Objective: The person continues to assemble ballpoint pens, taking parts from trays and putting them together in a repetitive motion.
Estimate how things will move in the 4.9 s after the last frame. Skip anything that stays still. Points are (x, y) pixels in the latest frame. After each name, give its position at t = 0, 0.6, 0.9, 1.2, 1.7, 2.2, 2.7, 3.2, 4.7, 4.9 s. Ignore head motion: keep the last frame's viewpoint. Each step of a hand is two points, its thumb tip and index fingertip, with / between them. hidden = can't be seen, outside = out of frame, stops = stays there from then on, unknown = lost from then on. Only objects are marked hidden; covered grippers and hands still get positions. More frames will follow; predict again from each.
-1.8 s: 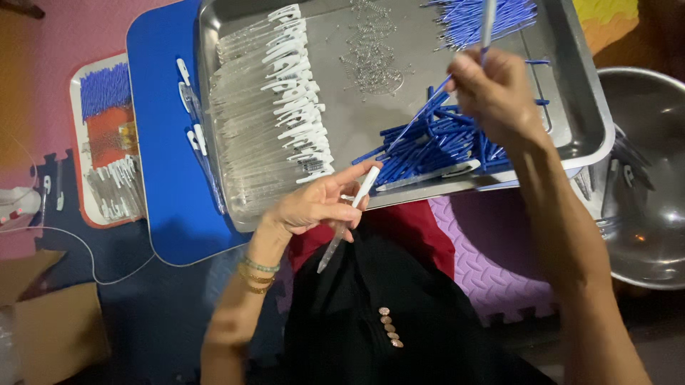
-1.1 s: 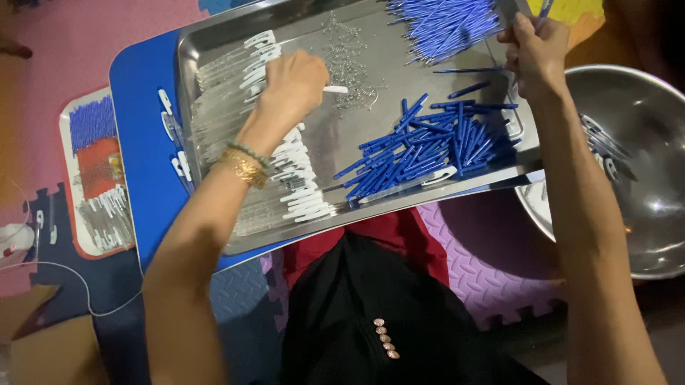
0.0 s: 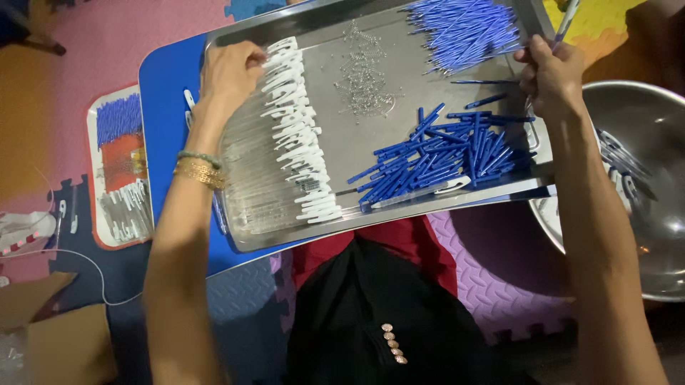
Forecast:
clear pen with white clip and blue button: (563, 27) (559, 29) (560, 35) (545, 29) (480, 69) (492, 58) (502, 54) (508, 107) (410, 162) (413, 167)
clear pen barrel with white clip: (208, 197) (208, 197) (208, 197) (208, 197) (208, 197) (208, 197) (209, 202) (189, 182) (327, 184) (329, 185)
left hand: (262, 67)/(265, 55) (281, 64)/(279, 45) (250, 80)/(246, 63) (185, 134)/(178, 117) (180, 174)/(178, 160) (194, 169)/(197, 167) (203, 189)/(199, 185) (204, 184)/(204, 163) (342, 190)/(340, 165) (343, 190)/(340, 167)
right hand: (534, 36)/(527, 44) (534, 35)/(523, 47) (535, 41)/(522, 51) (532, 43)/(531, 46) (481, 71)/(490, 82) (483, 60)/(497, 74) (493, 60)/(501, 74) (542, 80)/(504, 83) (351, 169)/(359, 163) (348, 171)/(357, 167)

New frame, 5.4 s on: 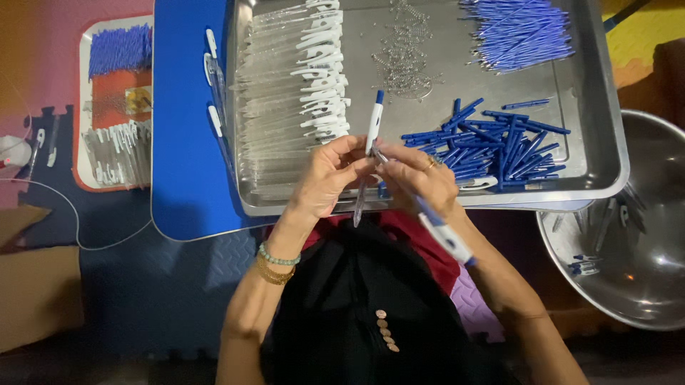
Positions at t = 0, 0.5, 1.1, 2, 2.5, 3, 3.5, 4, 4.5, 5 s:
clear pen with white clip and blue button: (424, 210) (429, 82) (477, 58) (444, 99) (473, 84) (510, 51) (509, 53) (585, 48) (527, 67) (524, 69)
clear pen barrel with white clip: (367, 160) (378, 186) (383, 210) (369, 146) (353, 97) (330, 58) (346, 31) (278, 81) (257, 93) (265, 42)
blue plastic pen plunger: (380, 97) (400, 110) (426, 126) hidden hidden hidden hidden hidden hidden hidden
thin blue ink refill: hidden hidden hidden hidden (422, 112) (453, 82) (460, 83) hidden hidden hidden
left hand: (379, 162)/(379, 143) (389, 190)/(398, 147) (395, 214)/(409, 153) (383, 154)/(388, 148) (355, 86)/(380, 89) (316, 53)/(345, 60) (360, 51)/(363, 56) (286, 95)/(291, 70) (273, 101)/(276, 85) (284, 47)/(289, 31)
right hand: (383, 168)/(384, 168) (406, 127)/(397, 135) (448, 84)/(438, 94) (421, 116)/(396, 125) (440, 110)/(429, 113) (475, 78)/(466, 82) (478, 80)/(473, 81) (559, 70)/(551, 66) (530, 84)/(539, 83) (532, 80)/(535, 88)

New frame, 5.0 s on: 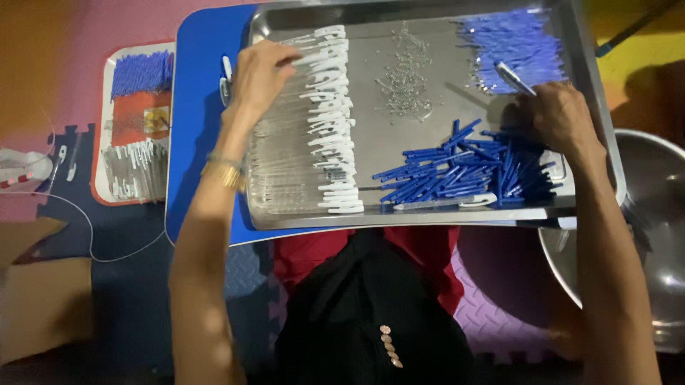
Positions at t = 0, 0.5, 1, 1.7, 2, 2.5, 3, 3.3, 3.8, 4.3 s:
clear pen with white clip and blue button: (524, 88) (533, 91) (528, 90) (530, 96) (573, 71) (501, 151) (484, 158) (482, 162) (485, 162) (485, 167)
clear pen barrel with white clip: (280, 64) (292, 34) hidden hidden hidden hidden hidden hidden hidden hidden
clear pen barrel with white clip: (226, 102) (226, 102) (226, 102) (235, 122) (204, 80) (366, 148) (386, 163) (387, 166) stops
blue plastic pen plunger: hidden hidden hidden hidden hidden (370, 86) (392, 107) (397, 112) (402, 113) (403, 113)
left hand: (297, 68)/(302, 54) (288, 39)/(303, 16) (227, 110)/(212, 100) (238, 99)/(235, 100) (213, 74)/(214, 62) (367, 152)/(376, 134) (391, 171)/(398, 151) (394, 175)/(401, 148) stops
right hand: (533, 98)/(536, 106) (528, 102)/(529, 104) (535, 100)/(530, 100) (535, 103)/(532, 107) (561, 77)/(556, 95) (434, 140)/(428, 142) (409, 151)/(416, 147) (407, 154)/(413, 148) (409, 152)/(416, 148) (408, 157)/(415, 154)

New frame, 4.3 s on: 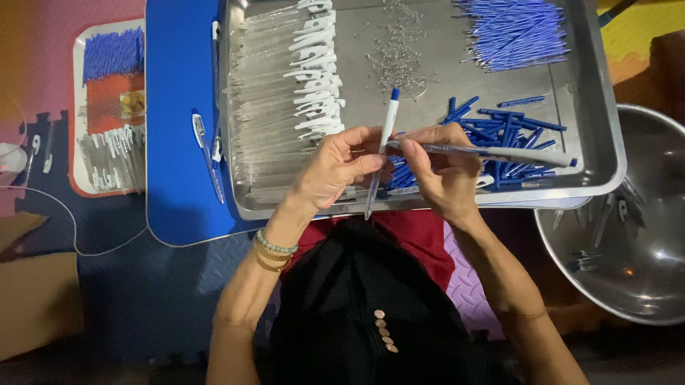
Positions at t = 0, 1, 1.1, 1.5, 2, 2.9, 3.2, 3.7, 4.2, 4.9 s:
clear pen with white clip and blue button: (482, 152) (458, 64) (461, 53) (491, 47) (436, 91) (506, 49) (552, 38) (609, 24) (607, 22) (595, 22)
clear pen barrel with white clip: (381, 155) (387, 190) (388, 198) (377, 205) (354, 204) (369, 197) (367, 190) (351, 55) (353, 18) hidden
blue plastic pen plunger: (395, 94) (417, 132) (424, 129) (429, 122) hidden hidden hidden hidden hidden hidden
thin blue ink refill: hidden hidden hidden hidden (388, 142) (433, 126) (472, 94) hidden hidden hidden
left hand: (388, 162)/(393, 135) (393, 194)/(412, 135) (395, 199)/(416, 135) (383, 205)/(406, 150) (361, 205)/(382, 151) (375, 201)/(404, 152) (372, 193)/(405, 141) (357, 60)/(366, 61) (358, 30)/(370, 24) (257, 7)/outside
right hand: (401, 142)/(408, 138) (421, 112)/(412, 125) (436, 99)/(420, 118) (460, 78)/(451, 88) (417, 127)/(424, 126) (471, 81)/(468, 99) (520, 53)/(515, 72) (587, 23)/(570, 35) (580, 28)/(569, 40) (565, 39)/(561, 33)

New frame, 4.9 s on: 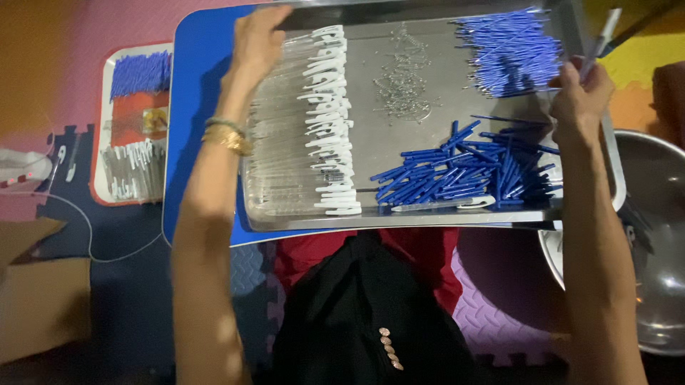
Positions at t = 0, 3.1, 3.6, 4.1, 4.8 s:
clear pen with white clip and blue button: (595, 51) hidden hidden (586, 241) (496, 167)
clear pen barrel with white clip: hidden (170, 346) (220, 333) (359, 165) (373, 165)
blue plastic pen plunger: hidden hidden hidden (367, 97) (402, 105)
left hand: (279, 35)/(288, 10) (214, 276)/(209, 294) (271, 268)/(251, 295) (355, 155)/(372, 122) (368, 146)/(387, 140)

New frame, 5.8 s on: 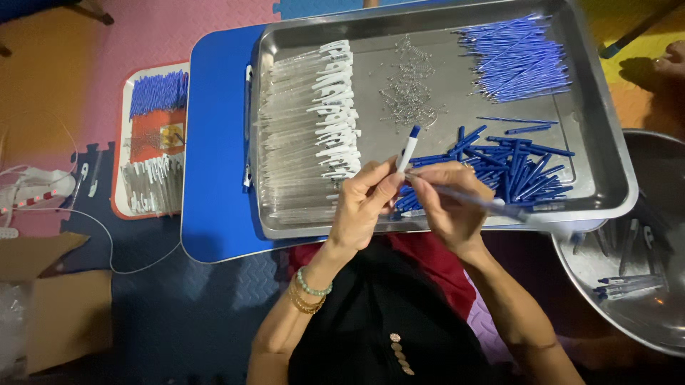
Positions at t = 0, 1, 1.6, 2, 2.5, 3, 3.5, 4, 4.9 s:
clear pen with white clip and blue button: (495, 206) (477, 138) (568, 149) (500, 195) (497, 204) (504, 204) (498, 209) (506, 198) (578, 86)
clear pen barrel with white clip: (396, 180) (405, 188) (398, 193) (398, 194) (401, 194) (400, 196) (401, 195) (403, 200) (376, 209)
blue plastic pen plunger: (415, 132) hidden (431, 145) (427, 144) (417, 140) (420, 140) (416, 141) (429, 150) (476, 144)
left hand: (399, 176)/(402, 157) (408, 185)/(424, 165) (401, 170)/(418, 169) (401, 168)/(419, 172) (401, 173)/(416, 171) (401, 174)/(422, 174) (400, 177)/(418, 172) (404, 181)/(424, 178) (385, 199)/(400, 190)
right hand: (410, 178)/(418, 177) (438, 148)/(427, 160) (500, 140)/(467, 154) (427, 184)/(438, 178) (421, 184)/(434, 181) (436, 182)/(446, 185) (424, 186)/(436, 186) (453, 181)/(453, 190) (515, 114)/(495, 125)

